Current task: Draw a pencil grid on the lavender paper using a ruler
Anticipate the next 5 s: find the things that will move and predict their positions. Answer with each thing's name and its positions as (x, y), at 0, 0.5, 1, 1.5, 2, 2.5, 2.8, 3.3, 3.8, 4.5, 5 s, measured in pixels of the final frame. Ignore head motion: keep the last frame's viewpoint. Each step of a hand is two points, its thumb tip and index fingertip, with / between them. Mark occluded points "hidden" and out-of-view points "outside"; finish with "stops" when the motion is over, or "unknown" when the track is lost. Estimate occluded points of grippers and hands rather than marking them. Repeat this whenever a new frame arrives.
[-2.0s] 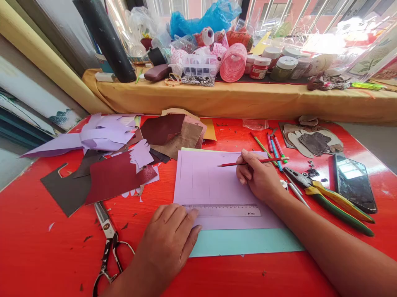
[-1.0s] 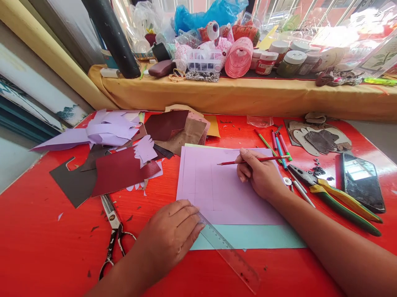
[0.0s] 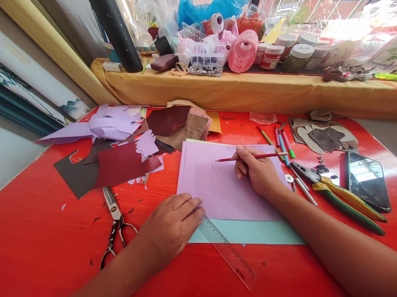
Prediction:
clear plastic ruler: (222, 244) (213, 231) (218, 219) (210, 219) (207, 212) stops
left hand: (198, 216)/(205, 210) (192, 209)/(196, 199) (212, 202)/(212, 187) (211, 211)/(213, 186) (207, 211)/(210, 184) (209, 210)/(211, 183) (208, 209)/(210, 183) stops

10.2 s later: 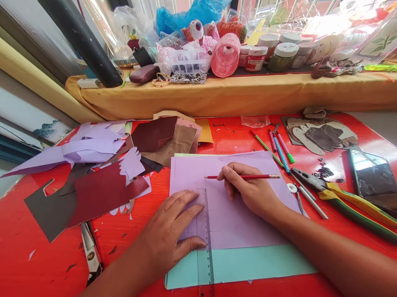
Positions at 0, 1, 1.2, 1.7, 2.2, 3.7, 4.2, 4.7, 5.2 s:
right hand: (220, 165)/(220, 182) (224, 162)/(224, 182) (226, 160)/(228, 183) (221, 165)/(224, 188) stops

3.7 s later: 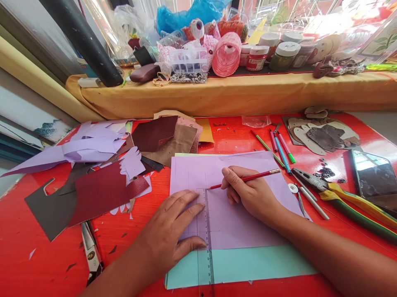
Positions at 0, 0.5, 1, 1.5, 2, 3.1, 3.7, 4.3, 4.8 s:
clear plastic ruler: (203, 241) (204, 241) (204, 241) (203, 241) (203, 241) (180, 246) (180, 239) stops
left hand: (205, 240)/(203, 206) (204, 239)/(203, 206) (205, 239)/(203, 206) (205, 240)/(203, 206) (204, 239)/(203, 206) (182, 238)/(186, 203) stops

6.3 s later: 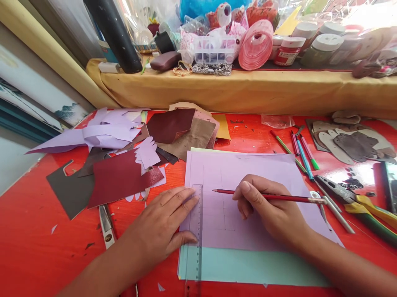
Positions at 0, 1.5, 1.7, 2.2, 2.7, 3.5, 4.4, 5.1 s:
clear plastic ruler: (195, 237) (195, 236) (195, 236) (195, 236) (194, 237) (200, 239) (229, 216) (238, 200)
red pencil: (268, 196) (246, 198) (246, 199) (246, 199) (247, 199) (259, 190) (271, 196) (273, 191)
left hand: (196, 234)/(200, 197) (197, 232)/(199, 197) (197, 232)/(199, 196) (197, 234)/(199, 197) (197, 234)/(198, 196) (197, 235)/(197, 200) (206, 229)/(208, 203) (210, 231)/(210, 201)
right hand: (238, 181)/(236, 204) (221, 189)/(221, 205) (222, 189)/(223, 206) (223, 190)/(222, 207) (221, 191)/(222, 207) (237, 175)/(232, 194) (247, 180)/(238, 196) (250, 173)/(239, 189)

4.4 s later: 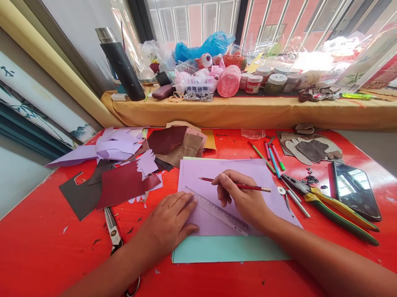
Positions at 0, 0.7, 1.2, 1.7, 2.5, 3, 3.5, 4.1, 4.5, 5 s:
clear plastic ruler: (215, 211) (222, 197) (221, 194) stops

